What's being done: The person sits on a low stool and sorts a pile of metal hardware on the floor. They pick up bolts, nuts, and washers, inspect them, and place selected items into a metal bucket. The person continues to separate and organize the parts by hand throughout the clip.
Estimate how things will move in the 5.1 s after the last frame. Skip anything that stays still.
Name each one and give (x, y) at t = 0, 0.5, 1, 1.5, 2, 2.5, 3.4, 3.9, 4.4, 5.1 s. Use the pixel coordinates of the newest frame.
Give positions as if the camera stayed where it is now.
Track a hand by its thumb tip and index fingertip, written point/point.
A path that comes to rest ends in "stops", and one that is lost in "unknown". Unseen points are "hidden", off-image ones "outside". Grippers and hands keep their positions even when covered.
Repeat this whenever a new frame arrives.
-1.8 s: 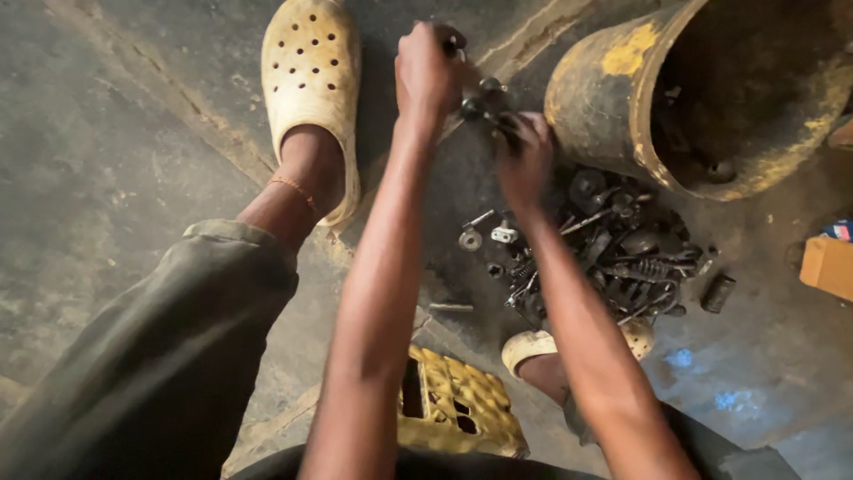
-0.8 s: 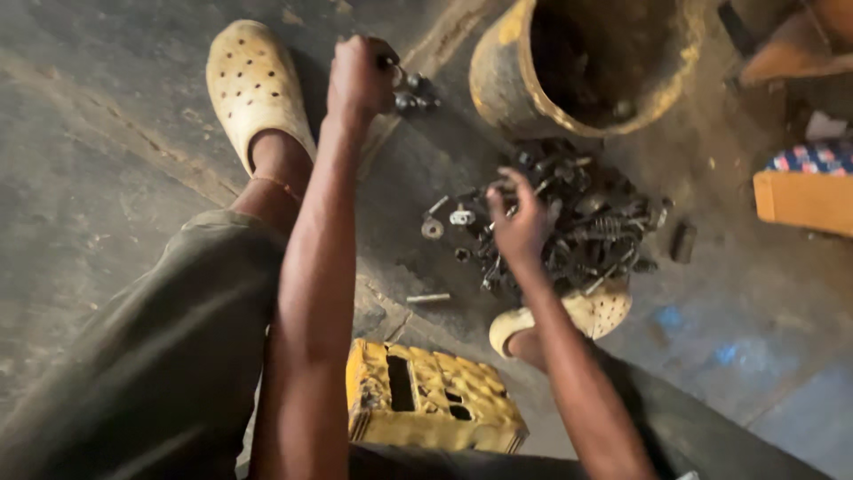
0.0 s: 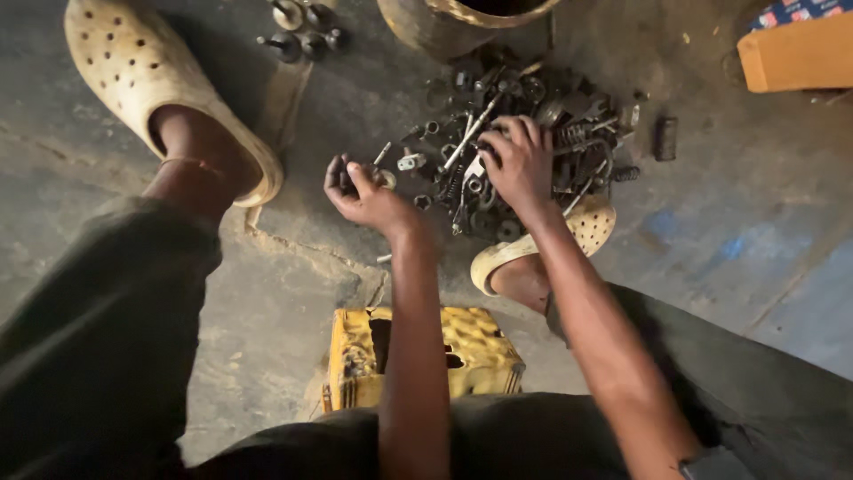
metal lever bracket with pin: (476, 168) (474, 182) (524, 146) (736, 369) outside (749, 468) (737, 457) (618, 200) hidden hidden
left hand: (351, 163)/(341, 155) (382, 147)/(381, 139) (508, 140)/(515, 159) (676, 424)/(696, 377) outside outside outside (624, 233)/(619, 210) outside (321, 135)/(336, 129)
right hand: (484, 155)/(485, 140) (476, 168)/(472, 160) (536, 133)/(527, 123) (727, 381)/(812, 345) outside/(821, 472) outside/(828, 445) (716, 473)/(797, 415) (775, 466)/outside (658, 373)/(656, 288) (536, 173)/(522, 165)

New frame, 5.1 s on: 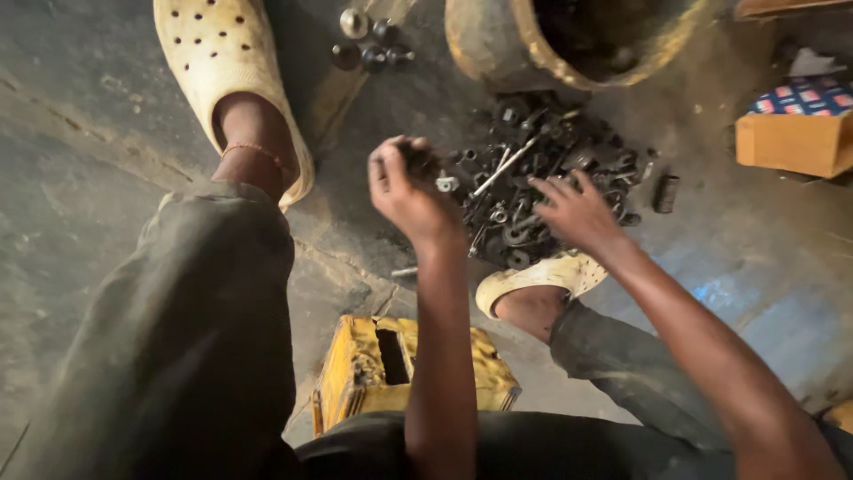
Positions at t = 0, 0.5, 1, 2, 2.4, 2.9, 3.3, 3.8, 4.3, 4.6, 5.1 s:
round metal disc washer: (428, 315) (428, 315) (428, 315) (537, 207) outside outside outside (848, 250) hidden hidden hidden
small silver metal block: (446, 183) (446, 183) (446, 183) (446, 183) (446, 183) (446, 183) (446, 183) (446, 183) (446, 183) (475, 189) (542, 217)
short thin bolt: (440, 303) (440, 303) (440, 303) (440, 303) (440, 303) (440, 303) (440, 303) (440, 303) (440, 303) (440, 303) (591, 316)
left hand: (376, 147)/(391, 144) (388, 190)/(365, 197) (431, 199)/(399, 188) (530, 209)/(519, 222) outside outside outside (460, 193)/(439, 185) (452, 200)/(442, 172) (437, 210)/(424, 194) (536, 242)/(542, 239)
right hand: (551, 217)/(539, 206) (590, 146)/(582, 132) unknown

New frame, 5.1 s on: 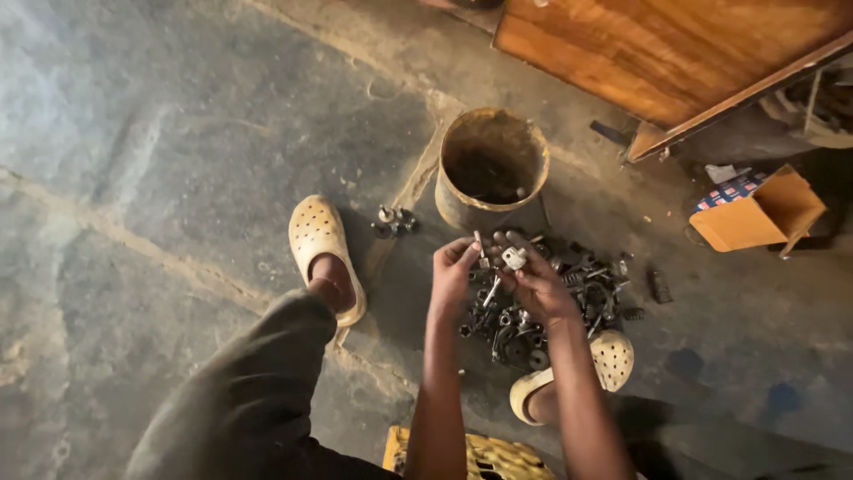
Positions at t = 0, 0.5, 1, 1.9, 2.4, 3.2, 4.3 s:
small silver metal block: (513, 257) (513, 221) hidden hidden hidden hidden hidden
short thin bolt: (478, 244) (489, 197) hidden hidden hidden hidden hidden
smooth steel pin: (449, 346) (449, 346) (449, 346) (447, 328) (446, 318) (457, 319) (455, 296)
long-stemmed dark engine valve: (492, 289) (492, 289) (492, 289) (511, 263) (482, 266) (485, 272) (424, 229)
left hand: (478, 246)/(485, 246) (487, 207)/(493, 196) (432, 204)/(448, 177) (467, 364)/(458, 347) (429, 314)/(423, 317) (444, 295)/(424, 294) (463, 291)/(437, 302)
right hand: (517, 272)/(509, 237) (562, 227)/(527, 200) (555, 231)/(543, 215) (502, 262)/(502, 254) (495, 264)/(491, 255) (480, 282)/(478, 274) (432, 231)/(430, 224)

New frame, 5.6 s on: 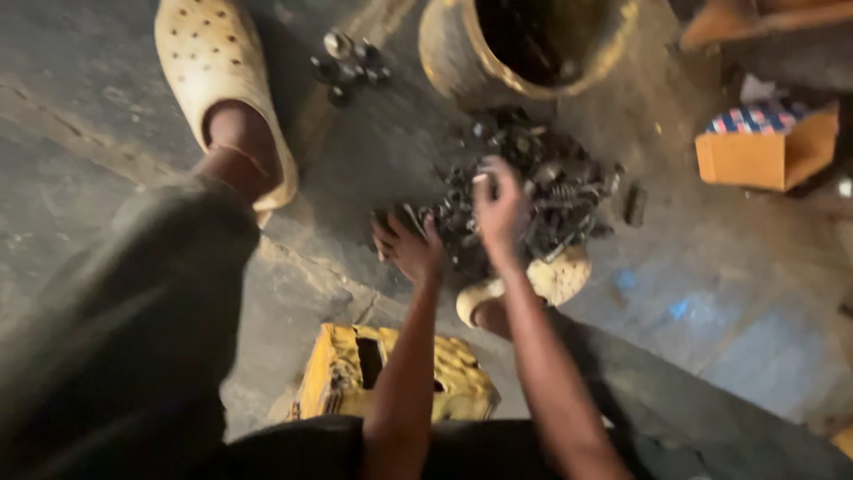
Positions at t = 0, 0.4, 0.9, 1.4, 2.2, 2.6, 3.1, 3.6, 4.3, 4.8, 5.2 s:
smooth steel pin: (414, 220) (416, 214) (425, 278) (451, 463) (451, 463) hidden hidden hidden (406, 208) (402, 197) (395, 187)
thick stepped steel shaft: hidden (519, 209) (540, 214) (779, 478) outside (780, 456) (702, 436) (646, 180) hidden hidden hidden
steel rocker arm: hidden hidden hidden hidden hidden hidden hidden hidden hidden (451, 214) (521, 250)
steel rocker arm: hidden hidden hidden hidden hidden hidden hidden hidden hidden (460, 217) (537, 253)
left hand: (429, 217)/(388, 209) (424, 236)/(394, 225) (433, 211)/(400, 207) (640, 399)/(662, 375) (666, 470)/(716, 460) (679, 452)/(723, 421) (689, 471)/(713, 450) (432, 181)/(416, 151) (420, 229)/(394, 217) (405, 231)/(390, 214) (406, 200)/(401, 207)
right hand: (480, 177)/(487, 162) (509, 206)/(537, 183) (563, 205)/(570, 181) (802, 432)/(816, 383) (816, 366)/(769, 349) (769, 306)/(747, 281) (677, 264)/(636, 257) (637, 193)/(625, 177) (441, 234)/(442, 206) (446, 229)/(448, 206) (559, 236)/(524, 227)

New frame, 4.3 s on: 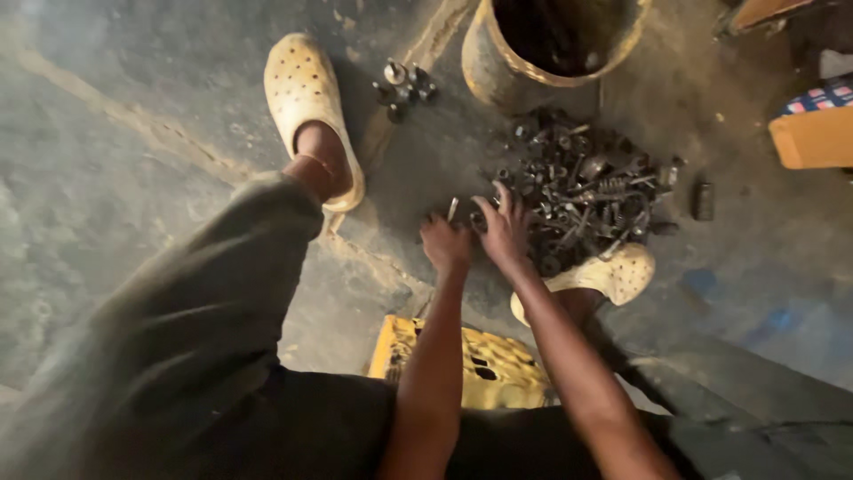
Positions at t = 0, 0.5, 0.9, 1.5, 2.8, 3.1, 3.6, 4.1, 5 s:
smooth steel pin: (452, 209) (448, 201) (440, 192) (498, 189) (505, 178) (548, 74) hidden hidden hidden
steel rocker arm: hidden (488, 206) (539, 214) (620, 276) (741, 296) (711, 258) (633, 247) (644, 305) outside
steel rocker arm: hidden (496, 207) (553, 216) (655, 292) (766, 319) (736, 283) (669, 263) (741, 344) outside
silver metal bushing ring: hidden hidden (553, 194) (713, 258) (821, 295) (781, 260) (714, 228) (824, 308) outside
left hand: (462, 224)/(439, 214) (449, 227)/(435, 212) (448, 198)/(446, 207) (476, 189)/(498, 189) (478, 149)/(523, 138) (483, 79)/(519, 69) (620, 235)/(626, 180) (636, 313)/(629, 284) outside/(665, 448)
right hand: (479, 224)/(478, 198) (484, 220)/(484, 199) (573, 198)/(538, 193) (736, 273)/(717, 230) (841, 309)/(850, 305) (804, 255)/(795, 255) (734, 223)/(708, 207) (819, 333)/(812, 302) outside

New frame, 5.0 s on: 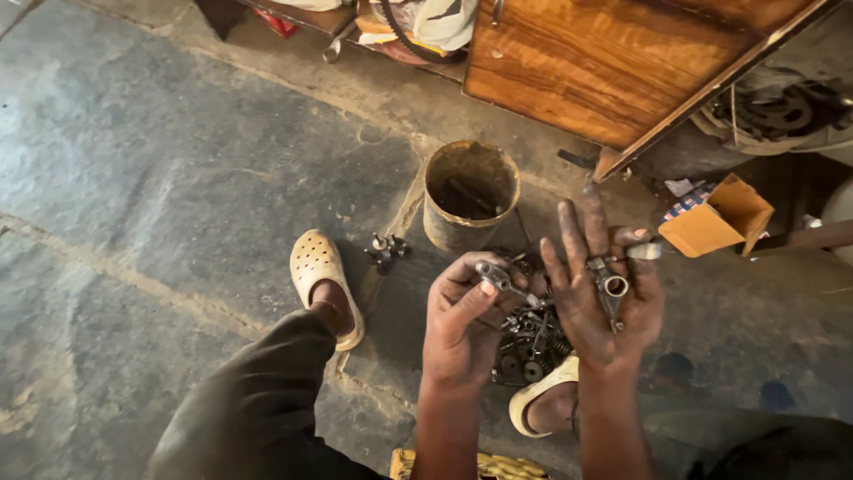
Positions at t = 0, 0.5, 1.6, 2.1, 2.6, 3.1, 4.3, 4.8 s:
steel rocker arm: (504, 281) (502, 281) (564, 324) (555, 322) (485, 295) (517, 325) (485, 298) (491, 306)
steel rocker arm: (610, 289) (608, 292) (600, 309) (582, 303) (524, 287) (551, 291) (533, 283) (538, 282)
silver metal bushing ring: (644, 251) (644, 255) (650, 284) (633, 265) (624, 285) (613, 307) hidden hidden
left hand: (485, 282)/(495, 265) (492, 285)/(501, 264) (595, 325)/(589, 299) (582, 320)/(574, 287) (532, 307)/(522, 271) (530, 322)/(526, 289) (527, 298)/(524, 274) (536, 299)/(506, 242)
right hand: (642, 254)/(633, 236) (649, 254)/(640, 241) (667, 290)/(654, 220) (615, 273)/(607, 222) (523, 265)/(518, 241) (555, 297)/(579, 274) (550, 278)/(557, 269) (558, 270)/(550, 265)

